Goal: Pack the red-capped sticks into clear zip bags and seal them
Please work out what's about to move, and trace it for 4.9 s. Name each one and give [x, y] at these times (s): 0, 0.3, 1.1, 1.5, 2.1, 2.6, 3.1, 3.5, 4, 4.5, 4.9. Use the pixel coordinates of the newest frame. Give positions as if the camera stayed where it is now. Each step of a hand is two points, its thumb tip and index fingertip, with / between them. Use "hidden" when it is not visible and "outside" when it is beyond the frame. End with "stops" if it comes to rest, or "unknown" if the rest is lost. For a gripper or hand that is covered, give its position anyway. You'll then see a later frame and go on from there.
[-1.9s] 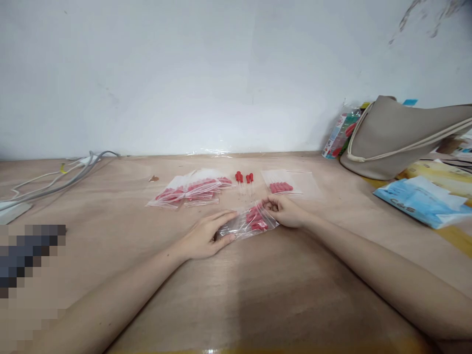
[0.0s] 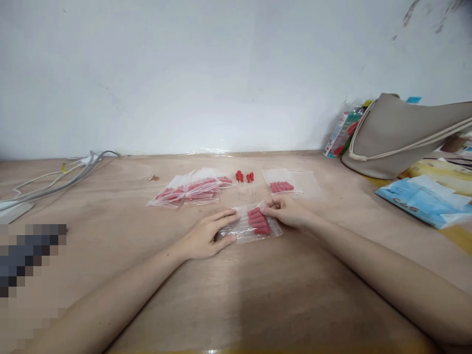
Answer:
clear zip bag of red-capped sticks: [251, 223] [264, 208] [280, 183] [274, 182] stops
clear zip bag: [305, 183] [305, 183] [305, 183] [305, 183] [254, 212] [234, 246] [240, 224] [240, 224] [242, 223] stops
red-capped stick: [247, 214] [259, 200] hidden hidden hidden hidden hidden hidden hidden hidden hidden
left hand: [235, 238]/[242, 217] [234, 235]/[237, 206] [235, 236]/[239, 215] [234, 236]/[239, 218] [229, 225]/[232, 200] [233, 241]/[242, 233] [240, 243]/[238, 217] [232, 237]/[239, 218] [230, 237]/[236, 216] [231, 238]/[237, 217] [227, 232]/[237, 218]
right hand: [258, 210]/[262, 214] [274, 193]/[272, 194] [294, 177]/[301, 187] [305, 186]/[312, 190] [260, 204]/[266, 211] [251, 220]/[255, 214] [255, 231]/[252, 224] [262, 249]/[247, 231] [263, 222]/[258, 225] [262, 186]/[263, 191] [250, 186]/[251, 179]

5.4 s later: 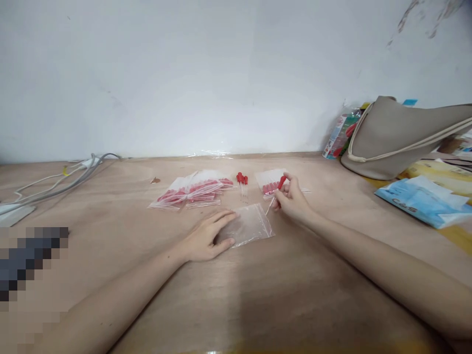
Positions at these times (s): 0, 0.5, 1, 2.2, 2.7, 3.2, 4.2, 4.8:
red-capped stick: [276, 195] [256, 219] [250, 231] [244, 232] stops
red-capped stick: [241, 181] [241, 181] [241, 181] [241, 181] [243, 182] [247, 191] [260, 219] [246, 229]
right hand: [273, 191]/[282, 174] [270, 210]/[271, 208] [265, 221]/[268, 226] [263, 213]/[269, 212] [239, 180]/[245, 175] unknown

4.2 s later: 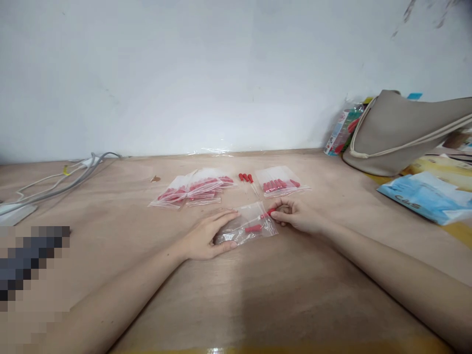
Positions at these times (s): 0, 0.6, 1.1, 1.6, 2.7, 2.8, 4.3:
red-capped stick: [260, 216] [247, 227] [246, 229] [247, 230] hidden hidden hidden
red-capped stick: [253, 183] [253, 183] [253, 183] [253, 181] [250, 223] [247, 224] [244, 223]
red-capped stick: [249, 183] [249, 183] [249, 183] [249, 183] [249, 183] [249, 183] [273, 184]
left hand: [236, 245]/[242, 215] [236, 246]/[242, 216] [236, 245]/[243, 223] [235, 242]/[244, 225] unknown
right hand: [270, 215]/[272, 211] [259, 222]/[259, 227] [256, 185]/[257, 183] [249, 178]/[249, 175] [261, 221]/[259, 220] [259, 220]/[256, 220] [273, 179]/[277, 166]

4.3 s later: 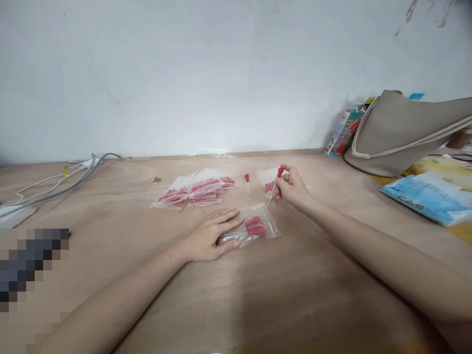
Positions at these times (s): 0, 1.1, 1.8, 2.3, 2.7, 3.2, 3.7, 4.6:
red-capped stick: [275, 185] [248, 214] [244, 218] [245, 220] [245, 219] [246, 222] hidden hidden
red-capped stick: [248, 184] [248, 184] [248, 184] [266, 190] [284, 196] [273, 203] [254, 216] [245, 216]
right hand: [274, 180]/[278, 167] [257, 209]/[261, 207] [256, 188]/[256, 183] unknown

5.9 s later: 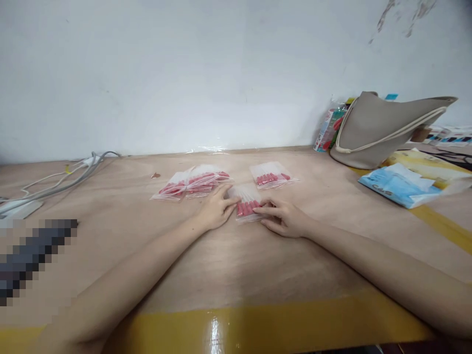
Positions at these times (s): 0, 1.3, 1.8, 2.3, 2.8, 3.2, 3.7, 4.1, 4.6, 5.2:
clear zip bag of red-capped sticks: [267, 175] [267, 175] [267, 175] [267, 175] [267, 175] [267, 175] [267, 175] [267, 175] [267, 175] [253, 202]
clear zip bag: [246, 204] [243, 189] [243, 189] [244, 188] [243, 190] [243, 189] [241, 181] [243, 175] stops
left hand: [235, 205]/[242, 200] [231, 202]/[229, 206] [244, 203]/[245, 202] [247, 202]/[246, 206] [233, 202]/[232, 205] [232, 202]/[226, 206] [230, 201]/[233, 197] [230, 201]/[232, 202] [240, 201]/[245, 194] [242, 202]/[247, 195]
right hand: [265, 221]/[253, 211] [260, 196]/[263, 204] [250, 201]/[251, 204] [252, 200]/[251, 202] [257, 195]/[258, 199] [261, 195]/[258, 201] [256, 186]/[252, 188] [257, 179]/[256, 181] [273, 183]/[270, 185] [259, 217]/[258, 221]

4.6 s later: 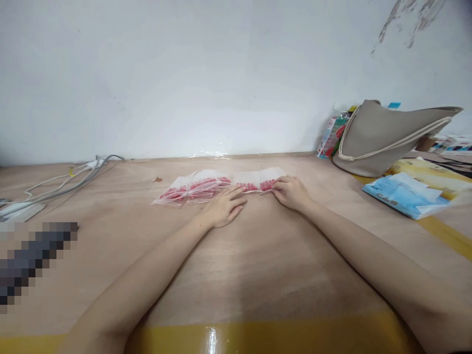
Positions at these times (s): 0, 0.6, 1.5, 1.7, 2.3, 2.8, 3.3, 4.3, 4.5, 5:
clear zip bag of red-capped sticks: [269, 181] [255, 210] [246, 208] [245, 208] [245, 208] [244, 207] [246, 207] [292, 172] [275, 174] [262, 179]
left hand: [242, 207]/[247, 200] [244, 209]/[249, 202] [234, 223]/[238, 221] [233, 223]/[235, 222] [244, 223]/[248, 220] [247, 223]/[249, 224] [237, 222]/[237, 223] [239, 228]/[241, 224] stops
right hand: [275, 189]/[273, 191] [261, 225]/[260, 229] [262, 218]/[261, 220] [266, 218]/[266, 221] [257, 219]/[257, 219] [251, 222]/[252, 223] [266, 216]/[266, 220] [300, 173]/[305, 174] [281, 172]/[287, 173] [277, 191]/[282, 179]

